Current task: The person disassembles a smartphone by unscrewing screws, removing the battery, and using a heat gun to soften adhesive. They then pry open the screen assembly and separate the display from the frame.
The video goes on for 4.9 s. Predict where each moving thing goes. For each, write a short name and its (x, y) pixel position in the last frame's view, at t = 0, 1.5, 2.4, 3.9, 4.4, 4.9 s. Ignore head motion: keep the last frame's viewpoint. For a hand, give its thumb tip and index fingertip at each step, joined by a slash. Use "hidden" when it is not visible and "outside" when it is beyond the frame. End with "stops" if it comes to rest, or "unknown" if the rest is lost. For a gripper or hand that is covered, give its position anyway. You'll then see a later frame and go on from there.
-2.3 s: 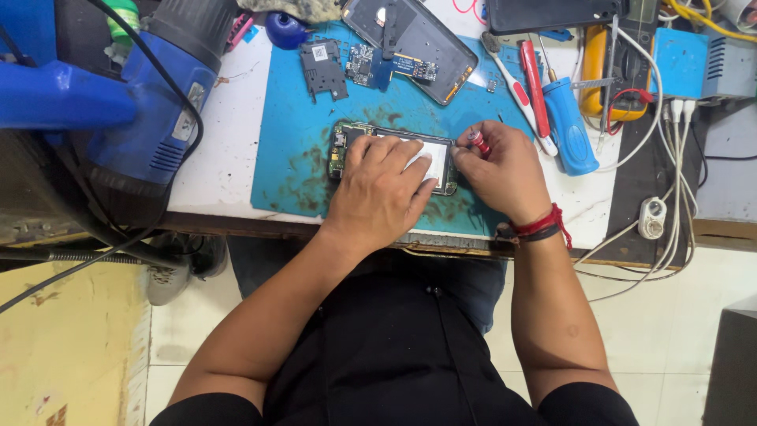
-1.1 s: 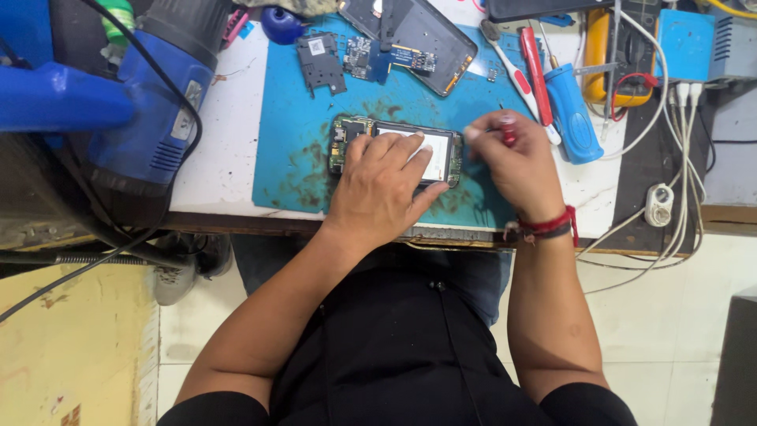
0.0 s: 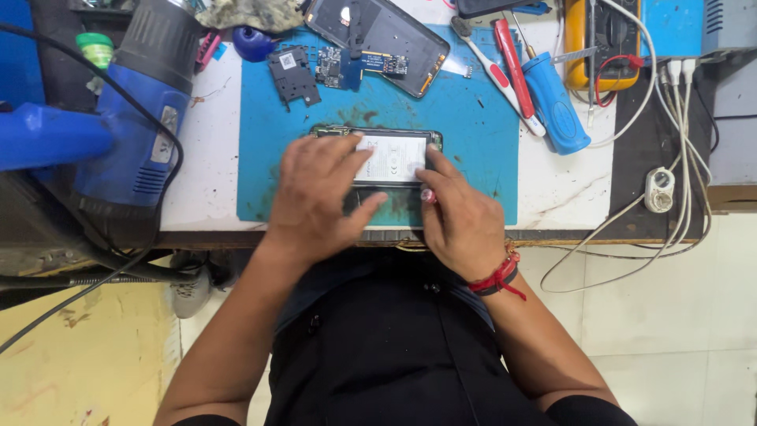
opened smartphone: (376, 157) (371, 170) (371, 170) (377, 158) (343, 151) (437, 126)
red precision screwdriver: (428, 194) (488, 170) (489, 172) (494, 97) stops
phone battery: (390, 159) (384, 165) (384, 165) (392, 160) (360, 151) (365, 152)
left hand: (380, 198)/(367, 150) (426, 198)/(418, 161) (427, 197)/(419, 160) (346, 194)/(325, 128) (367, 196)/(258, 87) (443, 176)/(436, 79)
right hand: (428, 193)/(421, 172) (463, 177)/(462, 171) (469, 173)/(468, 171) (475, 139)/(494, 116) (427, 152)/(439, 125) (500, 135)/(492, 116)

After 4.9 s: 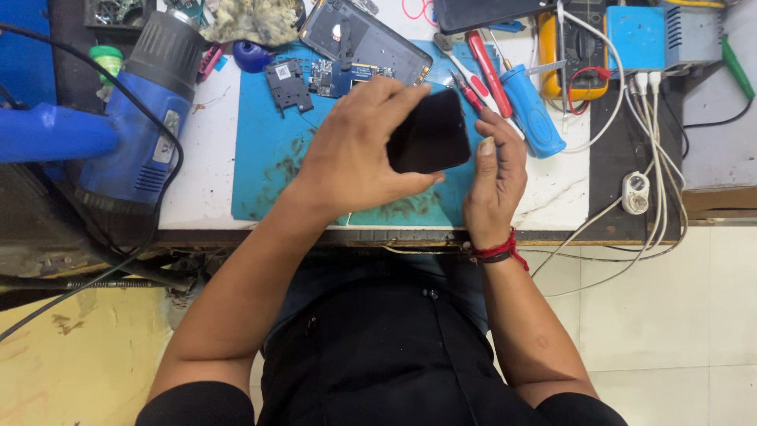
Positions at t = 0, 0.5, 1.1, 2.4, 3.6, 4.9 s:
opened smartphone: (423, 133) (350, 132) (379, 177) (396, 182) (363, 171) (361, 172)
metal pry tool: (562, 66) (562, 66) (562, 66) (562, 66) (562, 66) (530, 196)
phone battery: (355, 155) (359, 157) (380, 198) (396, 205) (377, 186) (373, 190)
left hand: (431, 180)/(422, 89) (317, 105)/(369, 73) (324, 130)/(409, 133) (360, 134)/(424, 144) (289, 147)/(380, 121) (285, 144)/(385, 131)
right hand: (485, 142)/(477, 126) (469, 161)/(479, 144) (393, 185)/(396, 169) (392, 171)/(408, 165) (406, 261)/(428, 266) (484, 211)/(498, 202)

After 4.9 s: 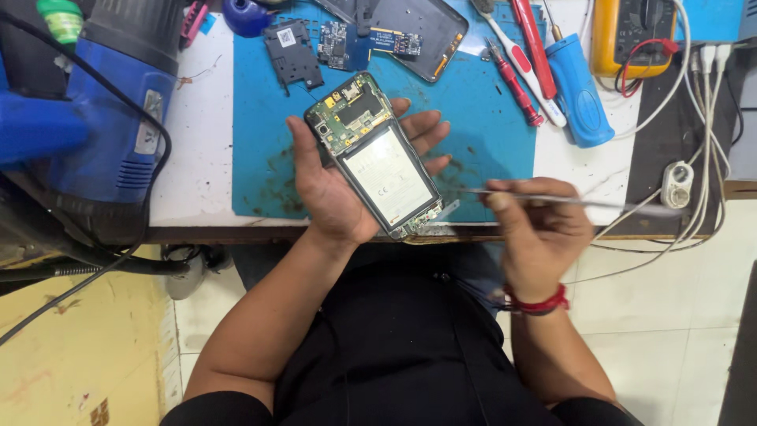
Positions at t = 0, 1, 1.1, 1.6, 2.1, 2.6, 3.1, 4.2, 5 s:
opened smartphone: (374, 156) (372, 153) (372, 153) (370, 155) (368, 159) (364, 160) (364, 161) (363, 162) (365, 170)
metal pry tool: (570, 200) (505, 229) (493, 230) (528, 189) (526, 186) (508, 189) (513, 189) (509, 220) (477, 204)
phone battery: (387, 176) (387, 175) (387, 176) (383, 177) (377, 183) (372, 182) (373, 183) (372, 185) (364, 195)
left hand: (287, 123)/(401, 108) (283, 131)/(400, 106) (286, 134)/(402, 107) (285, 124)/(403, 109) (285, 115)/(402, 112) (282, 114)/(394, 110) (282, 114)/(398, 113) (279, 120)/(393, 122) (291, 114)/(389, 129)
right hand: (504, 198)/(521, 190) (455, 197)/(466, 191) (449, 199)/(460, 193) (462, 184)/(467, 177) (460, 187)/(464, 185) (452, 188)/(455, 183) (455, 192)/(459, 188) (447, 210)/(454, 201) (445, 209)/(442, 206)

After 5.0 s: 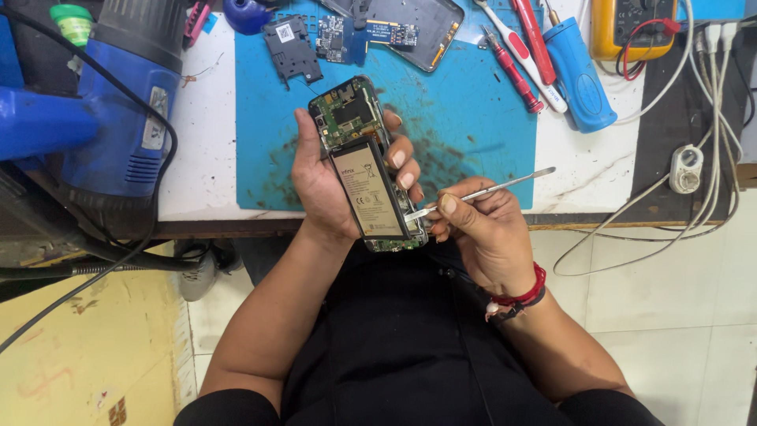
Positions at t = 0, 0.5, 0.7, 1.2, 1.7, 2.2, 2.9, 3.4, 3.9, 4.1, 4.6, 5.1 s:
opened smartphone: (368, 163) (371, 159) (371, 154) (374, 149) (371, 141) (379, 140) (401, 152) (406, 157) (405, 155) (405, 155) (391, 144) (384, 143)
metal pry tool: (480, 193) (495, 197) (518, 193) (527, 254) (640, 273) (597, 111) (433, 208) (441, 191) (462, 221) (426, 208) (420, 253) (472, 318)
phone battery: (368, 189) (369, 184) (377, 178) (381, 186) (548, 112) (584, 2) (587, 14) stops
black and orange flex cable: hidden hidden hidden (391, 143) (385, 155) (392, 153) (410, 168) (413, 172) (412, 171) (412, 171) (407, 171) (442, 227)
left hand: (294, 110)/(390, 121) (292, 108)/(396, 112) (290, 109)/(398, 107) (291, 120)/(404, 108) (279, 113)/(389, 82) (289, 111)/(403, 80) (335, 104)/(424, 104) (347, 104)/(430, 115) (347, 104)/(438, 114) (348, 101)/(440, 111) (321, 99)/(419, 95) (303, 98)/(411, 85)
right hand: (450, 201)/(447, 198) (453, 201)/(451, 194) (457, 191)/(441, 187) (407, 215)/(414, 203) (568, 166)/(571, 173) (600, 38)/(618, 20) (417, 136)/(425, 123) (430, 137)/(443, 124) (434, 149)/(439, 124) (429, 135)/(423, 115) (429, 173)/(428, 167) (487, 234)/(483, 237)

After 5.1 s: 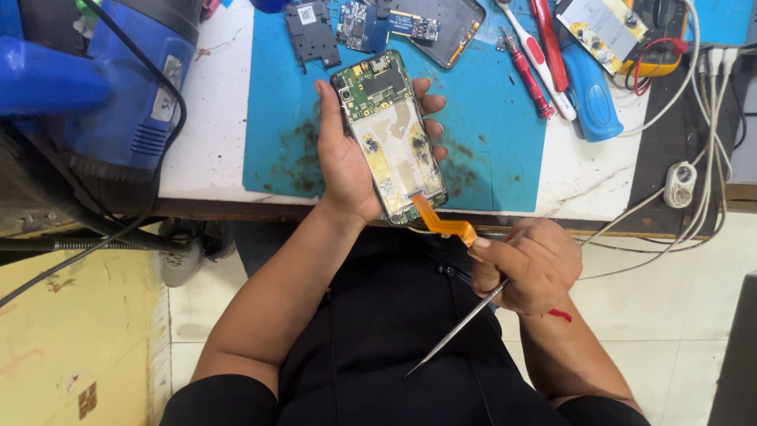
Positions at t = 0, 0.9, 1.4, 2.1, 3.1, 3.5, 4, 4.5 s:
opened smartphone: (389, 137) (404, 135) stops
metal pry tool: (471, 315) (581, 62) (543, 46) stops
blue heat gun: (128, 85) (128, 85) (128, 85) hidden (144, 107) (268, 147) (472, 297) (539, 191)
left hand: (313, 84)/(422, 81) (472, 175)/(442, 82) outside/(410, 346) (265, 205)/(243, 140) (27, 129)/(21, 124) (163, 230)/(134, 159) (345, 349)/(378, 246) (231, 274)/(256, 205)
right hand: (486, 235)/(483, 237) (589, 97)/(622, 73) (471, 143)/(495, 123) (475, 141)/(497, 126) (491, 135)/(508, 127) (502, 150)/(538, 135) (478, 287)/(490, 289) (482, 210)/(586, 130)

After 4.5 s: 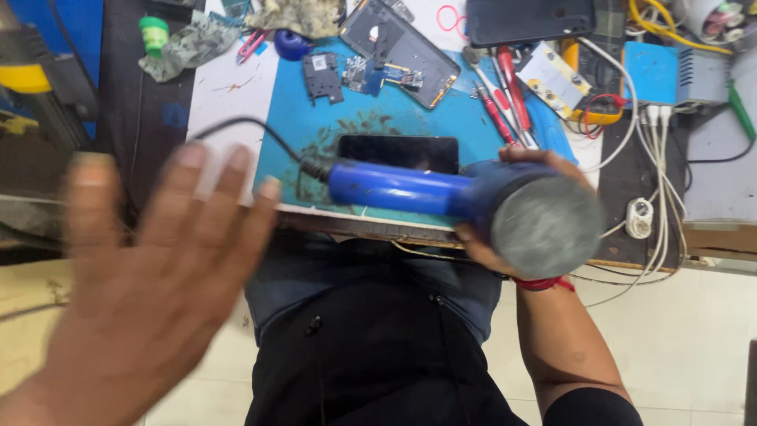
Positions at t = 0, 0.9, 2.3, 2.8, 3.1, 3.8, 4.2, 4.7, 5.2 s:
blue heat gun: (503, 204) (362, 96) (324, 174) (520, 206) (384, 214) (527, 170) (523, 129) (502, 88) (425, 73)
left hand: (228, 269)/(260, 203) (277, 102)/(284, 80) (262, 98)/(269, 79) (335, 158)/(344, 127) (308, 146)/(321, 116) (384, 213)/(366, 151) (381, 203)/(370, 139) (312, 132)/(321, 112) (292, 116)/(306, 104)
right hand: (460, 229)/(544, 159) (339, 142)/(379, 73) (304, 202)/(338, 118) (480, 233)/(576, 162) (362, 259)/(431, 168) (495, 202)/(566, 137) (499, 151)/(583, 105) (486, 104)/(536, 61) (411, 90)/(453, 41)

